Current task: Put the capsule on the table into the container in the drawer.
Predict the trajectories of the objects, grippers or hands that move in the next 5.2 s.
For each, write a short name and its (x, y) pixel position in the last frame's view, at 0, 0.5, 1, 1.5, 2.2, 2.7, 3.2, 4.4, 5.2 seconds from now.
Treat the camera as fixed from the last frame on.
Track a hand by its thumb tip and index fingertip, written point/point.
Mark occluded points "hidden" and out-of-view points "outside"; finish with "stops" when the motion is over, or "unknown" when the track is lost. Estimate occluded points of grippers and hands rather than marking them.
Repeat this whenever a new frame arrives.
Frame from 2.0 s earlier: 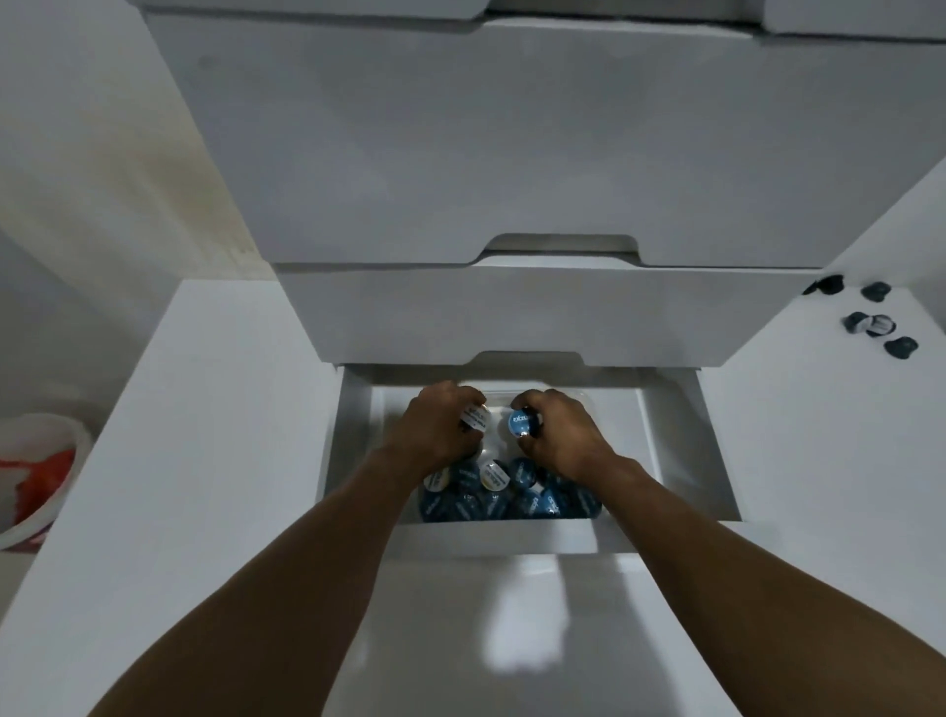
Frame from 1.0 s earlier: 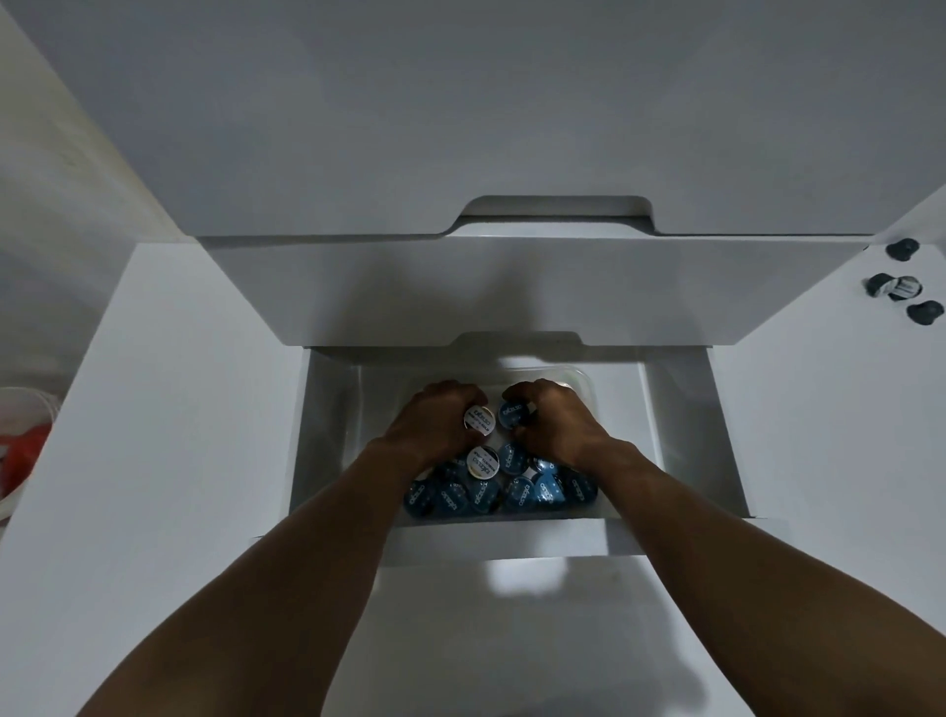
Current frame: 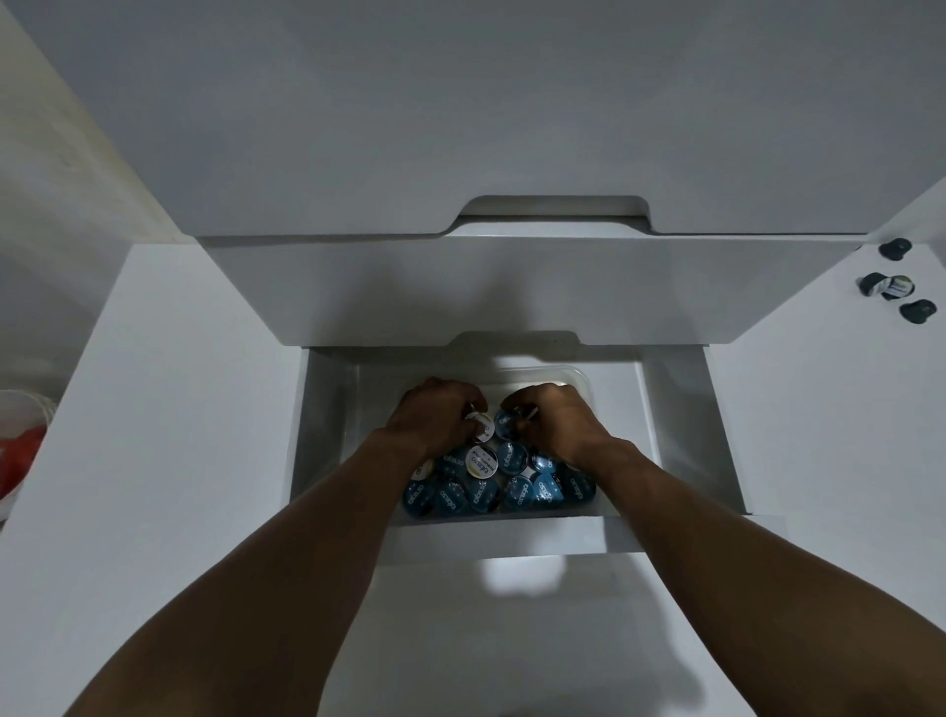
left hand: (479, 426)/(483, 407) (479, 426)/(483, 410) (477, 423)/(479, 397) (471, 418)/(462, 396) (653, 486)/(637, 437) outside outside outside (883, 285)/(873, 284)
right hand: (519, 421)/(505, 402) (515, 423)/(504, 403) (512, 424)/(508, 394) (543, 413)/(544, 387) (821, 492)/(821, 430) outside outside outside (921, 313)/(926, 317)

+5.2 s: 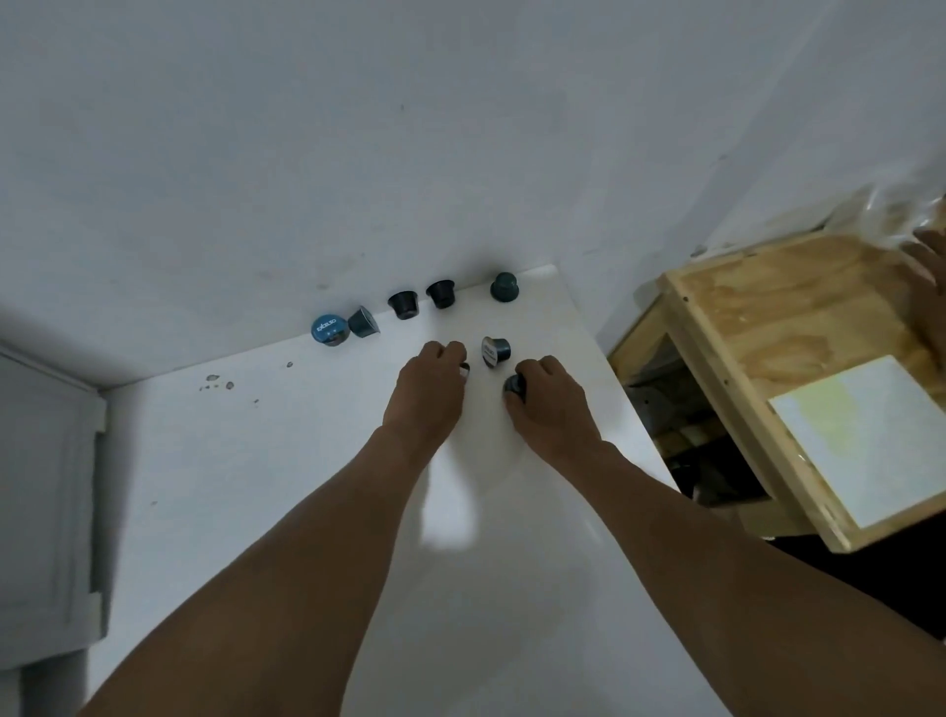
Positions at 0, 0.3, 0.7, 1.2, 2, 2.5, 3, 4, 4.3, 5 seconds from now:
dark capsule with white lid: (463, 370) (437, 411) (359, 456) hidden hidden hidden hidden outside outside outside
dark capsule with white lid: (514, 386) (510, 413) (486, 445) hidden hidden hidden outside outside outside outside
left hand: (455, 364)/(456, 358) (425, 413)/(444, 396) (350, 483)/(334, 441) unknown
right hand: (515, 387)/(525, 390) (517, 411)/(502, 384) (494, 468)/(475, 426) unknown

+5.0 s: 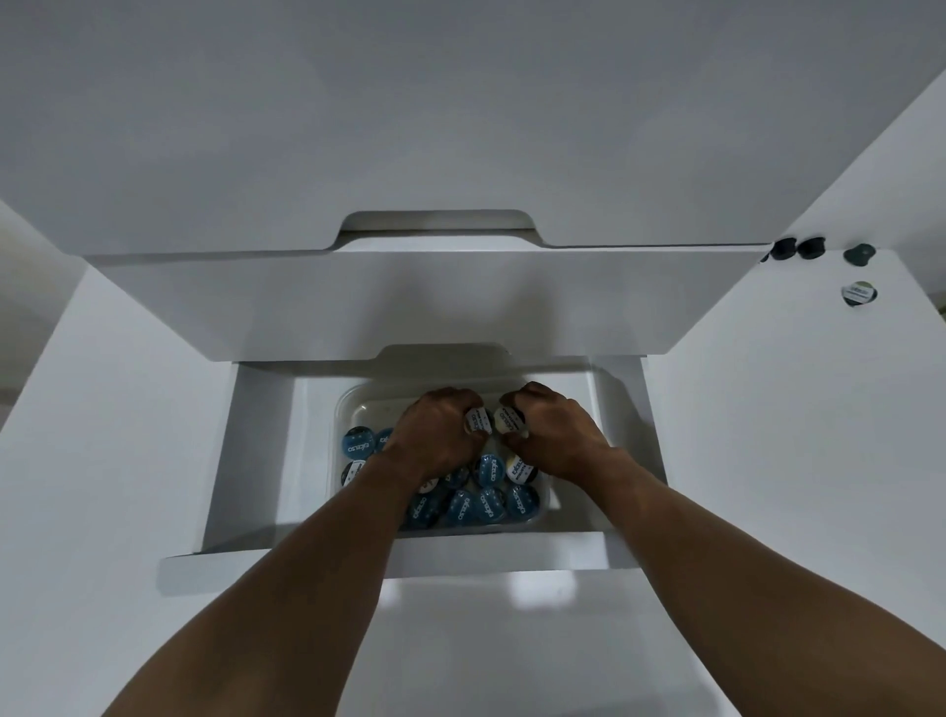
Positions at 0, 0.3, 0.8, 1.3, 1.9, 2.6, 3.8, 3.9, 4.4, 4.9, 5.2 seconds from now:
dark capsule with white lid: (859, 293) (859, 293) (859, 293) (859, 293) (859, 293) (859, 293) (859, 293) (859, 293) (860, 290) (866, 282) outside
dark capsule with white lid: (859, 254) (859, 254) (859, 254) (859, 254) (859, 254) (859, 254) (859, 254) (859, 254) (858, 256) (877, 255) outside
left hand: (483, 432)/(479, 402) (480, 433)/(485, 407) (483, 437)/(485, 410) (455, 424)/(450, 397) (585, 543)/(563, 487) outside outside/(944, 262) (939, 286)/(928, 263) (872, 294)/(857, 273) (883, 288)/(866, 267) outside
right hand: (503, 431)/(503, 401) (510, 432)/(506, 414) (513, 438)/(511, 417) (548, 405)/(542, 384) (733, 513)/(734, 461) outside outside outside (881, 254)/(874, 243) (907, 249)/(898, 242) outside

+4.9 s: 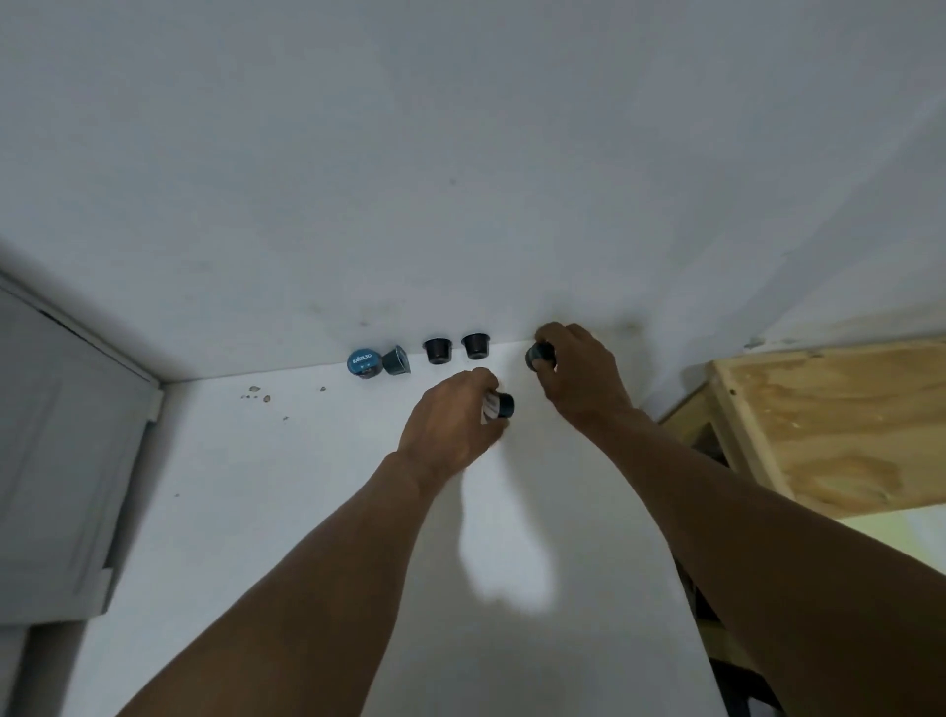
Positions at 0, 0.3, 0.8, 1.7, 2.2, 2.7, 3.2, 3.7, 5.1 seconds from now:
dark capsule with white lid: (498, 405) (468, 413) (245, 657) hidden outside outside outside outside outside
dark capsule with white lid: (540, 355) (544, 374) (431, 573) hidden outside outside outside outside outside
left hand: (504, 418)/(493, 385) (497, 439)/(477, 380) outside/(219, 631) unknown
right hand: (544, 355)/(540, 344) (553, 387)/(543, 356) (424, 684)/(381, 613) unknown

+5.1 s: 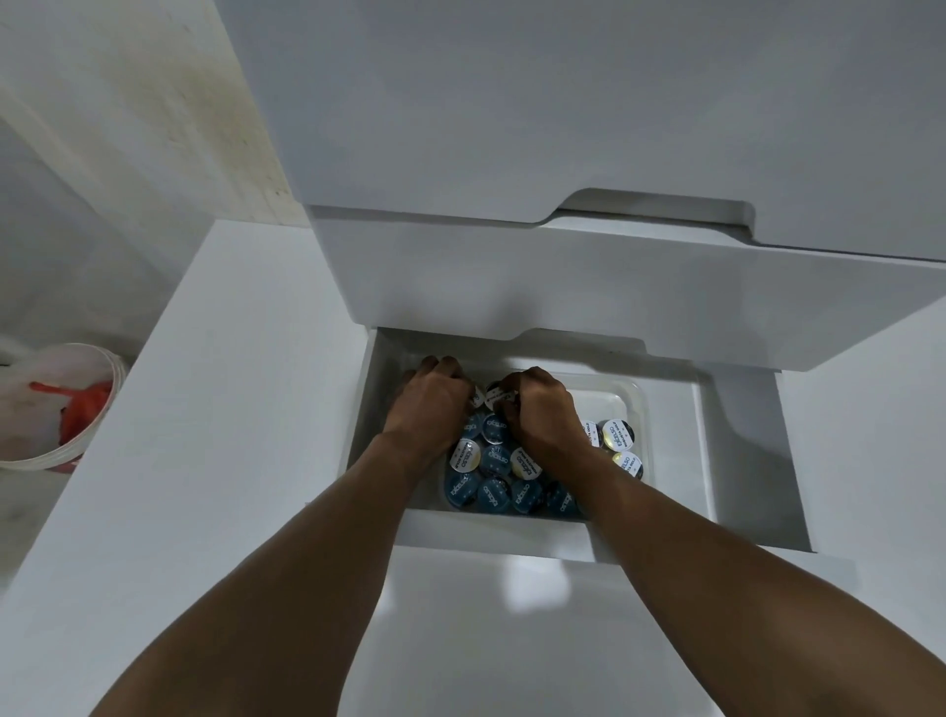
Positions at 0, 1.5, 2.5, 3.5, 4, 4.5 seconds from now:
dark capsule with white lid: (477, 396) hidden (508, 419) stops
dark capsule with white lid: (498, 398) hidden (542, 422) stops
capsule with blue lid: (848, 280) (848, 280) (848, 280) (848, 280) (850, 282) (873, 289)
capsule with blue lid: (874, 284) (874, 284) (874, 284) (874, 284) (871, 286) (899, 295)
left hand: (465, 399)/(469, 383) outside outside (898, 276)/(885, 265) (866, 285)/(852, 271) (888, 296)/(881, 282)
right hand: (508, 397)/(505, 390) outside outside (934, 283)/(923, 263) (878, 286)/(865, 278) (897, 298)/(897, 286)

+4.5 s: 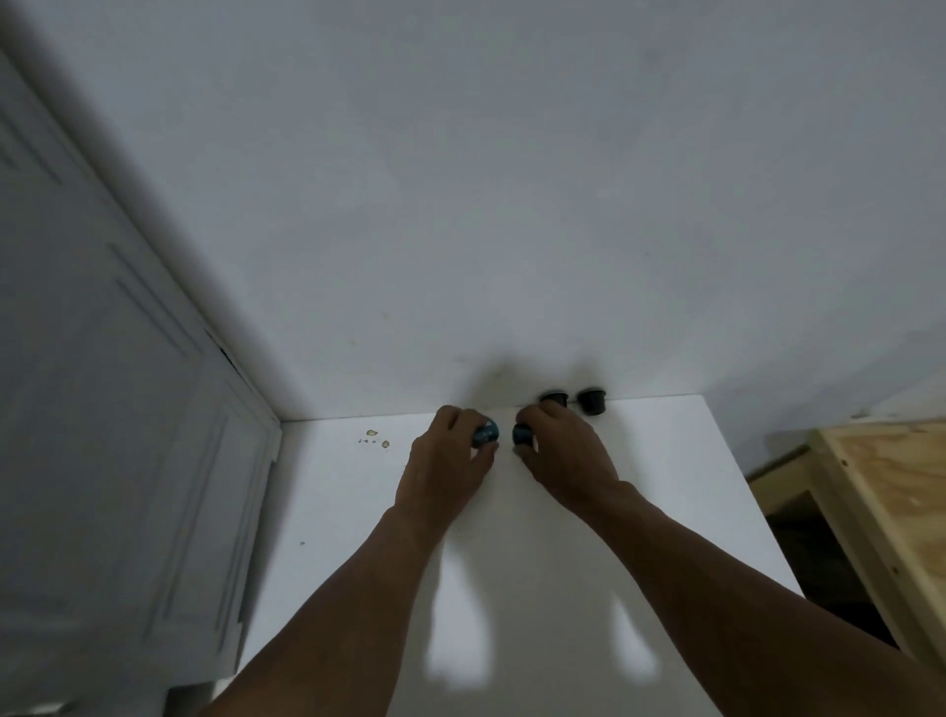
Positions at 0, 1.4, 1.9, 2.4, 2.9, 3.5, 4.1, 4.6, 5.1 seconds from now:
capsule with blue lid: (485, 433) hidden hidden outside outside outside outside outside outside
capsule with blue lid: (522, 435) hidden hidden outside outside outside outside outside outside

